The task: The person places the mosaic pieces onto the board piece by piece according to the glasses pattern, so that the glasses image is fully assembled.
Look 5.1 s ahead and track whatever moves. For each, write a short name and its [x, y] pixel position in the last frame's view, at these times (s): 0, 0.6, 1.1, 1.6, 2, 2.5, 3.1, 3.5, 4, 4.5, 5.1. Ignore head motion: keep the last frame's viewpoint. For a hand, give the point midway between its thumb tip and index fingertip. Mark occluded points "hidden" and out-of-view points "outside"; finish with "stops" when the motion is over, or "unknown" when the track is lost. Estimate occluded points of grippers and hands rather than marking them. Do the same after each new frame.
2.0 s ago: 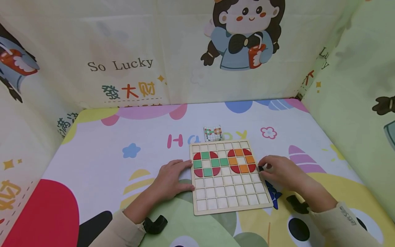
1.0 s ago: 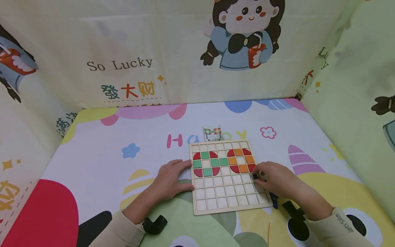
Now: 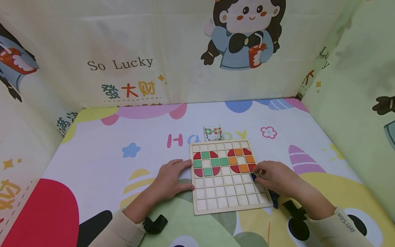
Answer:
blue semicircle mosaic piece: [268, 183] [268, 183] [267, 183] [268, 178] [268, 174] [266, 174] [266, 173] [265, 173] [264, 171] stops
right hand: [256, 180] [268, 182] [267, 182] [269, 180] [268, 177] [266, 176] [265, 174] [263, 176] [262, 174] stops

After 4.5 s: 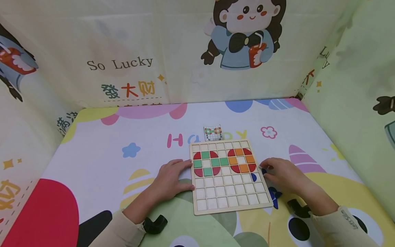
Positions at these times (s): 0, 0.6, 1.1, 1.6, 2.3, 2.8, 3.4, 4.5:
blue semicircle mosaic piece: [264, 171] [263, 169] [263, 167] [262, 169] [260, 176] [258, 179] [259, 183] [257, 186]
right hand: [262, 174] [263, 172] [261, 171] [262, 172] [260, 180] [257, 183] [258, 188] [257, 191]

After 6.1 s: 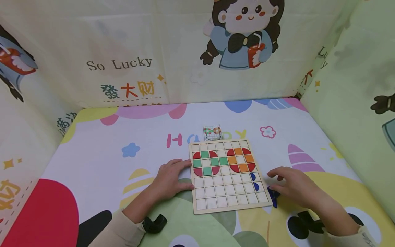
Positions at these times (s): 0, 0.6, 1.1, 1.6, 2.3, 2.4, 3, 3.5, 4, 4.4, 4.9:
blue semicircle mosaic piece: [271, 195] [271, 195] [271, 192] [268, 182] [264, 175] [264, 175] [263, 173] [265, 173] [264, 175] [260, 184] [255, 191]
blue semicircle mosaic piece: hidden [271, 189] [270, 187] [269, 180] [267, 173] stops
blue semicircle mosaic piece: [275, 203] [275, 202] [275, 194] hidden hidden hidden hidden hidden hidden hidden hidden
right hand: [270, 185] [273, 198] [271, 195] [267, 185] [265, 178] [265, 178] [262, 175] [263, 175] [262, 177] [258, 186] [254, 194]

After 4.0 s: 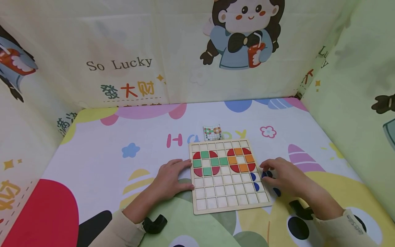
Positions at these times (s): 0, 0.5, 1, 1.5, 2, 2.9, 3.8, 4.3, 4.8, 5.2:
blue semicircle mosaic piece: [264, 175] [260, 184] [256, 191] [254, 195] stops
right hand: [263, 177] [258, 186] [254, 195] [252, 197] [252, 199] [252, 199] [253, 199] [261, 188] [269, 177] [269, 175]

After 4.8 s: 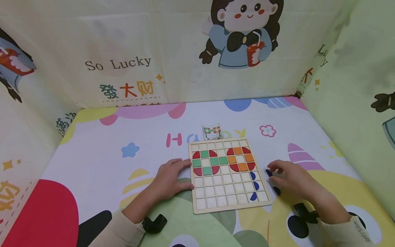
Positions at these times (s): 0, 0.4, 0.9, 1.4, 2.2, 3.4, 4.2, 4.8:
blue semicircle mosaic piece: [269, 172] [268, 171] [268, 170] [265, 170] [260, 165] [206, 178] [201, 181] [201, 181]
right hand: [269, 176] [269, 175] [269, 170] [266, 169] [262, 167] [205, 181] [200, 185] [199, 185]

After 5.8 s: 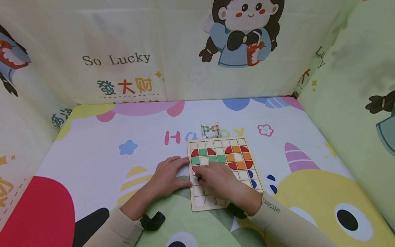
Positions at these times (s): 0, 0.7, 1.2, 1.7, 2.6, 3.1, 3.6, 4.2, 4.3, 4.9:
blue semicircle mosaic piece: [271, 178] [271, 178] hidden hidden [270, 175] [269, 170] [267, 169] stops
right hand: [197, 183] [210, 178] [240, 169] [265, 172] [272, 174] [272, 170] [269, 166] [268, 168] stops

